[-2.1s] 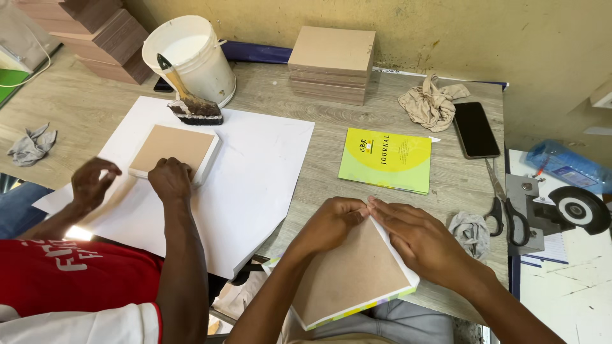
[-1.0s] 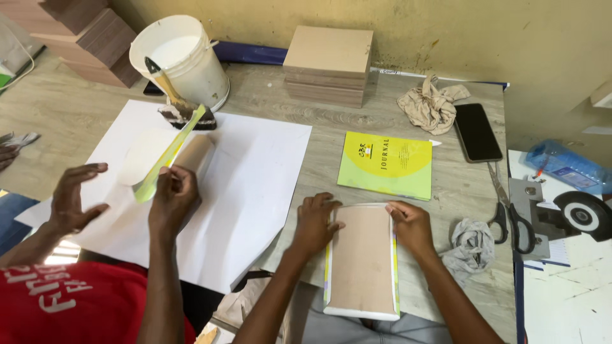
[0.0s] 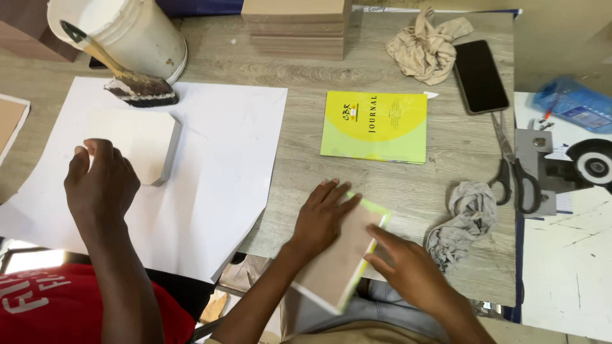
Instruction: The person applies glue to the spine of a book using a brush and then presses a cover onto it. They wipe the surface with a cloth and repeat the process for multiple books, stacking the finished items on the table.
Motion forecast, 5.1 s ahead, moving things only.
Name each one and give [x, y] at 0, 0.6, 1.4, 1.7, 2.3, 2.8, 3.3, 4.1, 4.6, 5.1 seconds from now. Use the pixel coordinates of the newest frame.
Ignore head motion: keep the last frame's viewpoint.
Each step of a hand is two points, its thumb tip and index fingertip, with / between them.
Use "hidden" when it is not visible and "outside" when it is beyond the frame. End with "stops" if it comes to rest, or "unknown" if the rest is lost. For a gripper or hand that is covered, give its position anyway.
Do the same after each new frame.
cardboard cover with green-yellow paper edges: [342, 256] [320, 256] [322, 255] [315, 252] [326, 252] [384, 281] [384, 312] [384, 330] [388, 328] [382, 326]
grey cloth: [464, 222] [367, 167] [406, 218] [471, 223] [473, 246] stops
left hand: [331, 217]/[358, 195] [325, 212]/[338, 215] [321, 215]/[332, 220] [271, 235]/[285, 235] [283, 271]/[281, 255] [341, 276]/[346, 260] [348, 296]/[352, 284] [347, 274]/[353, 285] [361, 268]/[360, 279] [356, 266]/[367, 267]
right hand: [365, 258]/[367, 228] [334, 199]/[333, 199] [389, 257]/[385, 257] [444, 240]/[459, 237] [379, 238]/[386, 256] [361, 240]/[354, 213] [346, 277]/[357, 283] [351, 279]/[380, 296] [363, 277]/[376, 297] [356, 274]/[347, 278]

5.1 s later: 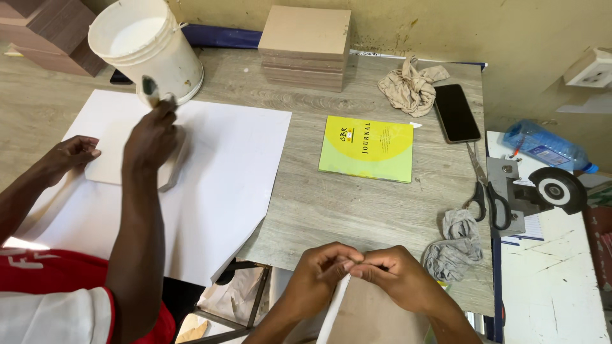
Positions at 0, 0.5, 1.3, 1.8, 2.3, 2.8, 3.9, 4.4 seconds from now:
cardboard cover with green-yellow paper edges: [375, 315] [353, 271] [348, 304] [330, 302] [346, 284] [352, 284] [334, 259] [332, 262]
grey cloth: [453, 247] [453, 247] [453, 247] [453, 247] [453, 247] [453, 247] [453, 247] [437, 207]
left hand: [352, 260]/[361, 261] [315, 245]/[320, 259] [355, 280]/[360, 280] [334, 253]/[326, 274] [303, 241]/[296, 263] [331, 249]/[331, 236] [353, 224]/[365, 209] [342, 238]/[355, 226]
right hand: [352, 269]/[343, 274] [400, 239]/[386, 250] [369, 274]/[369, 276] [352, 281]/[343, 241] [399, 249]/[378, 256] [381, 239]/[378, 237] [377, 253]/[374, 224] [419, 246]/[406, 229]

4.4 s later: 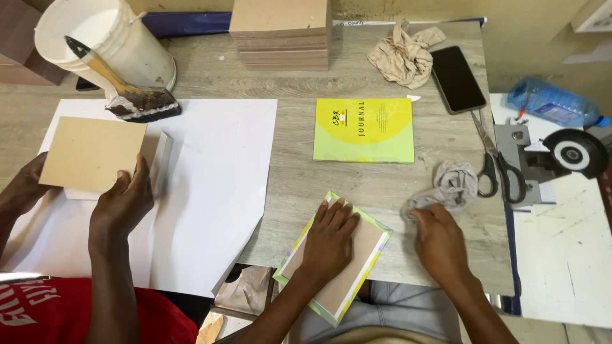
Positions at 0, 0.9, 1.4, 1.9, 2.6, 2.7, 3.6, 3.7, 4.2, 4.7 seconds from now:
cardboard cover with green-yellow paper edges: [337, 260] [332, 254] [337, 264] [333, 257] [334, 259] [337, 256] [360, 139] [360, 134] [369, 165] [356, 194]
stack of green-yellow journal covers: [364, 130] [364, 130] [364, 130] [364, 130] [364, 130] [364, 130] [364, 130] [364, 130] [370, 138] [355, 184]
grey cloth: [445, 189] [384, 175] [371, 176] [450, 215] [461, 226] stops
left hand: [344, 232]/[357, 218] [329, 230]/[343, 226] [331, 233]/[347, 224] [271, 241]/[284, 237] [263, 254]/[267, 275] [263, 249]/[265, 273] [305, 154]/[304, 158] [311, 132]/[302, 137] [323, 168]/[329, 151] [307, 197]/[304, 184]
right hand: [427, 229]/[412, 214] [357, 209]/[356, 214] [338, 198]/[332, 201] [420, 240]/[422, 229] [388, 231]/[380, 248] [396, 241]/[394, 263] [411, 159]/[411, 152] [405, 143]/[416, 138] [409, 169]/[414, 145] [393, 185]/[399, 164]

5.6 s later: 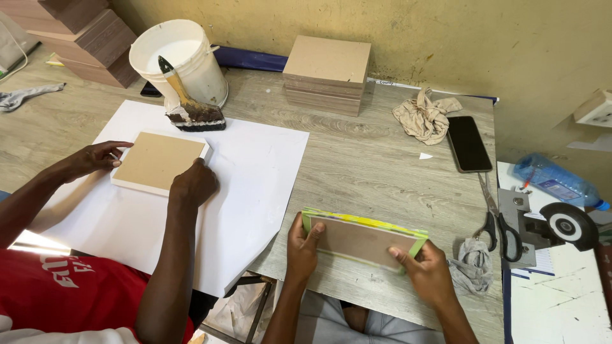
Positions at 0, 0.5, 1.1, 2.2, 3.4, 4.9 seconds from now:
cardboard cover with green-yellow paper edges: [361, 245] [329, 261] [350, 273] [388, 264] hidden hidden
stack of green-yellow journal covers: [363, 226] [318, 259] [330, 278] [335, 277] [352, 281] [379, 259]
left hand: [322, 222]/[322, 215] [318, 247]/[343, 238] [332, 255]/[357, 241] [348, 255]/[378, 246] [238, 222]/[230, 228] [336, 251]/[337, 241]
right hand: [392, 252]/[396, 250] [342, 342]/[337, 284] [364, 273]/[361, 243] [421, 264]/[411, 245] [387, 283]/[380, 262] [415, 279]/[413, 253]

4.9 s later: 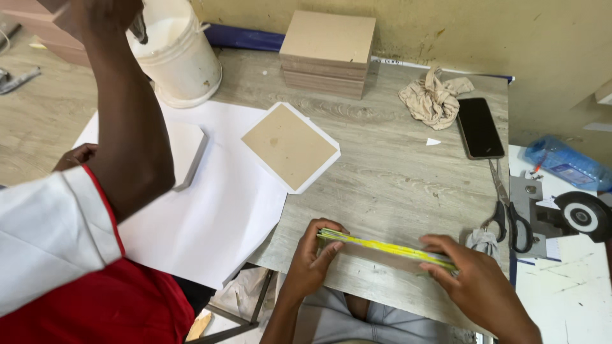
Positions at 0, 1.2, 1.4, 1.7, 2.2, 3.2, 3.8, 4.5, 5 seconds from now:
cardboard cover with green-yellow paper edges: hidden [402, 178] [412, 162] stops
stack of green-yellow journal covers: [384, 250] [402, 180] [412, 163] [408, 160] stops
grey cloth: [483, 244] [483, 244] [483, 244] [483, 244] [492, 245] [491, 246] [491, 246] [454, 212] [425, 205]
cardboard cover with white paper flaps: [290, 146] [290, 146] [290, 146] [291, 144] [295, 131] [369, 261] [353, 249] [359, 256] [357, 257]
left hand: [339, 241]/[341, 230] [287, 197]/[280, 190] [282, 193]/[276, 185] [277, 185]/[272, 179] [295, 149]/[280, 147] [340, 228]/[348, 210] [387, 241]/[398, 218] [373, 245]/[384, 236] [376, 249]/[374, 224]
right hand: [422, 269]/[420, 242] [427, 188]/[432, 191] [439, 171]/[443, 169] [435, 213]/[446, 203] [440, 257]/[445, 243] [385, 252]/[398, 225] [389, 244]/[403, 222] [419, 248]/[407, 241] [379, 226]/[385, 234]

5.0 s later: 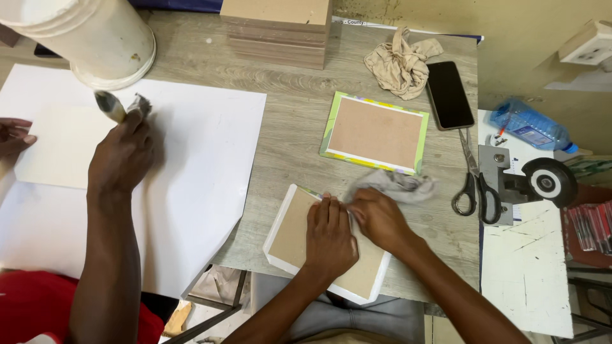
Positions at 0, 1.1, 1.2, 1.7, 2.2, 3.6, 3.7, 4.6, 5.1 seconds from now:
grey cloth: [394, 186] [455, 210] [473, 214] [465, 227] [465, 227] [398, 182] [384, 183] [394, 192] [371, 174]
cardboard cover with white paper flaps: [327, 245] [325, 245] [326, 248] [320, 261] [328, 263] [327, 241] [326, 239] [326, 250] [328, 249]
left hand: [347, 233]/[343, 208] [329, 224]/[312, 216] [322, 229]/[316, 218] [304, 283]/[294, 277] [320, 224]/[332, 210] [347, 237]/[356, 226] [347, 232]/[352, 218] [357, 243]/[348, 212] [351, 242]/[332, 209]
right hand: [349, 209]/[355, 216] [423, 246]/[424, 256] [425, 249]/[445, 268] [353, 232]/[356, 222] [339, 230]/[329, 207] [354, 208]/[348, 191] [358, 216]/[348, 205] [359, 223]/[357, 227] [343, 205]/[341, 214]

